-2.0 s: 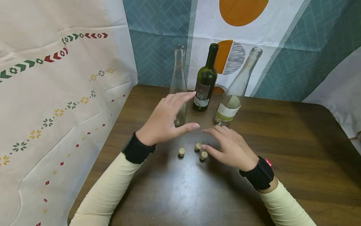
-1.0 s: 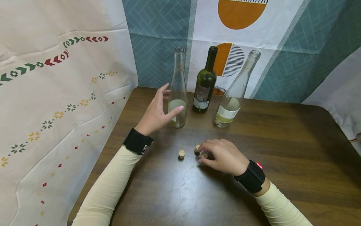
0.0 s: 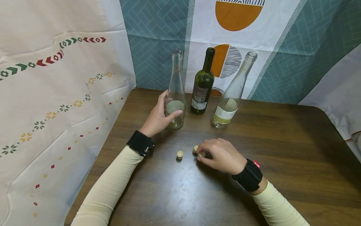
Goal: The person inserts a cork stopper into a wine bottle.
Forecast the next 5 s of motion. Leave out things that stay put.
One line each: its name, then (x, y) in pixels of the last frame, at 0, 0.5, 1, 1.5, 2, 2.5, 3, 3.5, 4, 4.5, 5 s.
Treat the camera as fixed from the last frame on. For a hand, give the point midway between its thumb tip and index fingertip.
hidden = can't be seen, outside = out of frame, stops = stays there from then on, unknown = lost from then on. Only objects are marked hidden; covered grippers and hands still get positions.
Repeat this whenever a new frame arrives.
tall clear glass bottle: (176, 92) (177, 94) (181, 97) (183, 100) (186, 101) (186, 102) (187, 103) stops
cork stopper: (201, 155) (202, 144) (202, 133) (201, 120) (199, 104) (199, 92) (200, 82) (199, 60) (195, 60) (193, 61) (193, 62)
left hand: (173, 100) (174, 102) (177, 104) (180, 106) (182, 108) (183, 110) (184, 111) (185, 112) (185, 112) (185, 114) (185, 116)
right hand: (197, 157) (199, 143) (199, 132) (200, 119) (197, 102) (198, 90) (200, 78) (200, 54) (195, 52) (189, 60) (191, 57)

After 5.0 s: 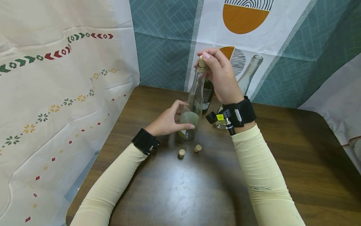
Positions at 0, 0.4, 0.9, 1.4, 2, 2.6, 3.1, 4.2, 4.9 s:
tall clear glass bottle: (195, 104) (195, 104) (193, 105) (190, 109) (189, 109) (195, 110) (210, 118) (263, 127) (277, 124)
cork stopper: (202, 62) (203, 62) (202, 64) (202, 66) (203, 66) (213, 70) (234, 76) (304, 86) (323, 85)
left hand: (189, 115) (189, 116) (188, 117) (186, 120) (185, 122) stops
right hand: (200, 57) (198, 65) (198, 66) (192, 81) (190, 82) (201, 84) (222, 86) (286, 94) (306, 93)

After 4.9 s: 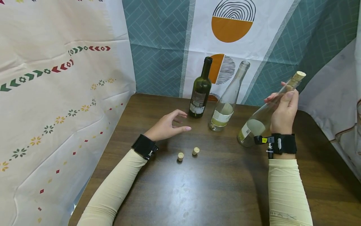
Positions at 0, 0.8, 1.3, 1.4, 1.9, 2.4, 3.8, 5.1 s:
left hand: (187, 122) (187, 123) (187, 123) (187, 123) (188, 124) (188, 123) (200, 84) (198, 89)
right hand: (286, 85) (287, 92) (292, 91) (294, 91) (290, 100) (250, 115) (199, 150) (192, 152)

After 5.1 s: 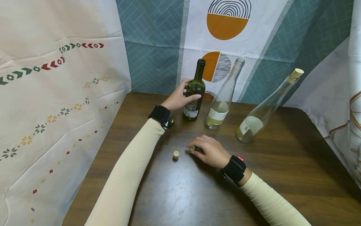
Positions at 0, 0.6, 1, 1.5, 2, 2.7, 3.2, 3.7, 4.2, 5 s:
dark green wine bottle: (195, 91) (195, 95) (196, 98) (196, 104) (197, 108) (197, 110) (197, 112) (197, 114) stops
cork stopper: (192, 149) (194, 141) (203, 128) (215, 116) (217, 114) (219, 100) (217, 93) (213, 84) (211, 79) (207, 81)
left hand: (194, 87) (194, 91) (194, 95) (194, 101) (195, 105) (195, 107) (196, 110) (196, 112) stops
right hand: (188, 151) (191, 142) (199, 128) (212, 115) (216, 112) (217, 98) (215, 90) (211, 80) (209, 76) (206, 77)

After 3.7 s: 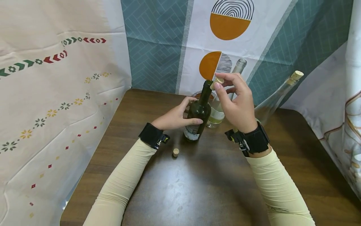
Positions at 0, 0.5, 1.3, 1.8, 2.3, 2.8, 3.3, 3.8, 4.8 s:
dark green wine bottle: (199, 112) (200, 113) (200, 114) (200, 113) (200, 113) (199, 113) (205, 114) (224, 118) (260, 125)
cork stopper: (217, 83) (214, 79) (211, 80) (211, 81) (211, 81) (212, 81) (216, 84) (241, 88) (288, 97)
left hand: (198, 111) (198, 112) (198, 113) (196, 115) (196, 116) (196, 116) (195, 118) (193, 114) (193, 115)
right hand: (214, 80) (213, 75) (210, 76) (205, 83) (206, 82) (203, 87) (208, 90) (232, 93) (277, 100)

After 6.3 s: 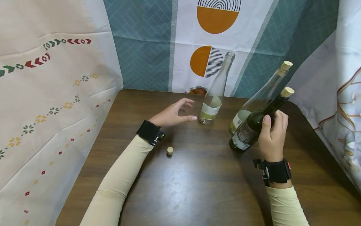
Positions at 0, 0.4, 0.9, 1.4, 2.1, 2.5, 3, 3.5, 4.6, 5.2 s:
clear bottle with white and yellow label: (216, 92) (216, 92) (218, 91) (215, 93) (203, 96) (198, 97) (196, 98) (195, 97) (195, 99) (195, 102)
cork stopper: (170, 151) (170, 151) (170, 151) (170, 151) (170, 151) (170, 151) (170, 151) (170, 151) (185, 137) (197, 116)
left hand: (193, 110) (206, 88) (222, 80) (221, 83) (210, 86) (206, 87) (206, 88) (205, 88) (205, 91) (204, 95)
right hand: (267, 111) (270, 118) (272, 122) (271, 123) (248, 121) (208, 129) (176, 146) (168, 154) (181, 138) (193, 118)

